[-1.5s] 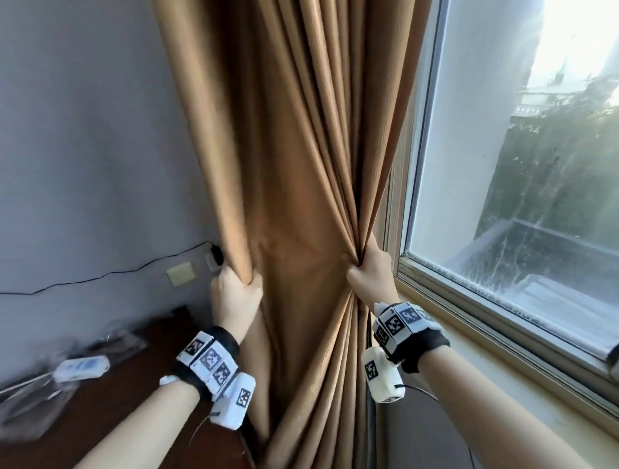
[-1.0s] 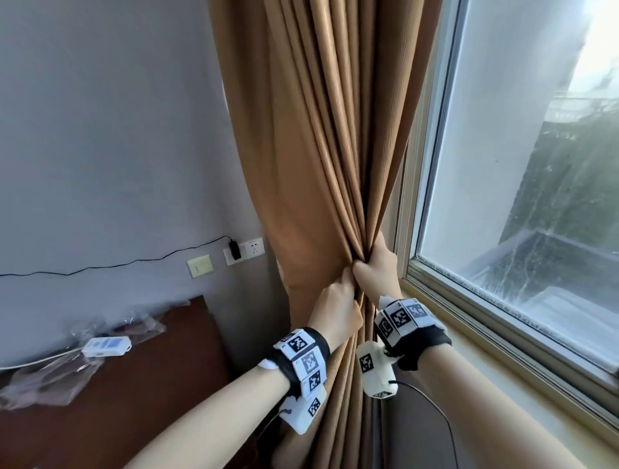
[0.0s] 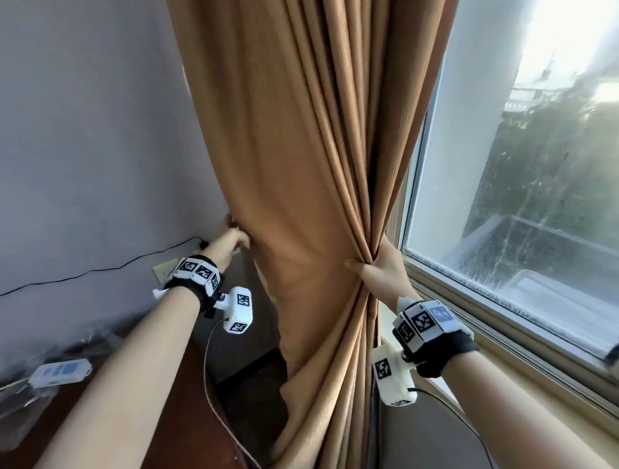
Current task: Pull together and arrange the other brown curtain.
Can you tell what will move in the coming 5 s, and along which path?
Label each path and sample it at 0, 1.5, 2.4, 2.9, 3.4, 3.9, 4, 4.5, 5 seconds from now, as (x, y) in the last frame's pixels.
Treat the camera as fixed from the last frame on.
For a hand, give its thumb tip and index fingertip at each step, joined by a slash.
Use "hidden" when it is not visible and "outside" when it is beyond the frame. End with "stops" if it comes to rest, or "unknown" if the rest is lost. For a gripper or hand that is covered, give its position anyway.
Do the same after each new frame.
brown curtain with gray lining: (334, 218) (325, 226) (330, 231) (326, 228) (324, 233) (328, 230) stops
brown fabric tieback strap: hidden hidden (376, 316) (366, 289) (360, 281) (356, 282) (354, 280) (382, 343) (333, 322)
left hand: (252, 247)/(249, 235) (363, 284)/(331, 282) (349, 259)/(328, 264) (340, 256)/(321, 257) (334, 257)/(316, 254) (339, 257)/(322, 257) (339, 257)/(323, 258) (344, 252)/(323, 253) (343, 259)/(326, 258)
right hand: (352, 261)/(357, 233) (344, 262)/(335, 262) (359, 267)/(344, 266) (362, 306)/(370, 309) (373, 310)/(368, 316) (347, 325)/(358, 320) (353, 321)/(358, 313) (376, 313)/(377, 329) (343, 352)/(318, 321)

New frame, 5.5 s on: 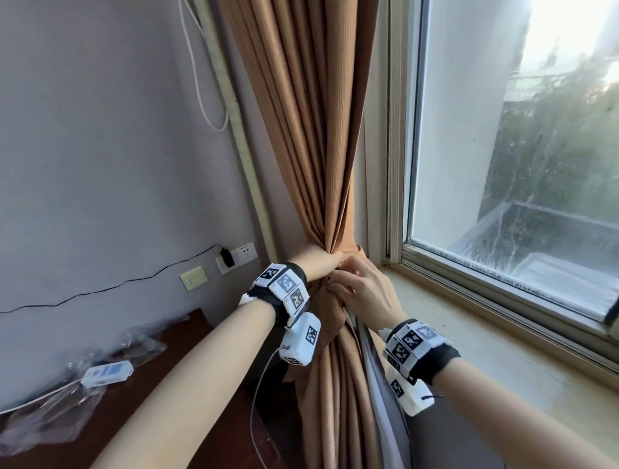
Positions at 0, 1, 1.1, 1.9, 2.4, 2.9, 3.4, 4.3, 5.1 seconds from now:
brown curtain with gray lining: (329, 220) (330, 210) (331, 209) (333, 210) (335, 213) (337, 207) (331, 205) (333, 199) (322, 198)
brown fabric tieback strap: (329, 311) (323, 289) (323, 289) (330, 288) (317, 288) (304, 273) (325, 276) (336, 271) (331, 277)
left hand: (342, 252)/(332, 256) (355, 245)/(342, 250) (363, 238)/(344, 241) (343, 300)/(329, 283) (320, 292)/(318, 286) (288, 259)/(287, 256) (304, 247)/(303, 244) (352, 248)/(347, 241) (340, 256)/(331, 240)
right hand: (331, 283)/(330, 280) (325, 265)/(338, 229) (327, 262)/(338, 230) (334, 261)/(340, 235) (337, 262)/(341, 236) (338, 262)/(344, 237) (341, 262)/(344, 236) (341, 263)/(335, 241) (352, 265)/(338, 252)

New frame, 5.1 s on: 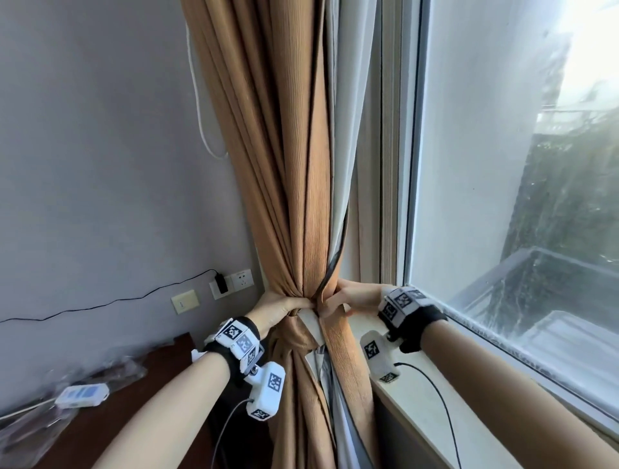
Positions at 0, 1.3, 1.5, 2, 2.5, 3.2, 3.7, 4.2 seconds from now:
brown curtain with gray lining: (300, 240) (307, 246) (311, 249) (308, 260) (315, 265) (321, 266) (321, 264) (322, 261)
brown fabric tieback strap: (298, 331) (363, 334) (332, 339) (320, 346) (321, 348) (319, 335) (321, 335) (322, 329)
left hand: (313, 306)/(306, 286) (319, 300)/(300, 288) (327, 306)/(293, 280) (304, 332)/(312, 320) (312, 326)/(315, 321) (317, 316)/(319, 320) (318, 311)/(317, 317) (317, 310)/(317, 314)
right hand: (322, 320)/(310, 303) (350, 316)/(350, 311) (323, 327)/(326, 310) (322, 340)/(322, 317) (337, 358)/(315, 344) (325, 330)/(337, 334) (327, 324)/(335, 328) (326, 319)/(335, 319)

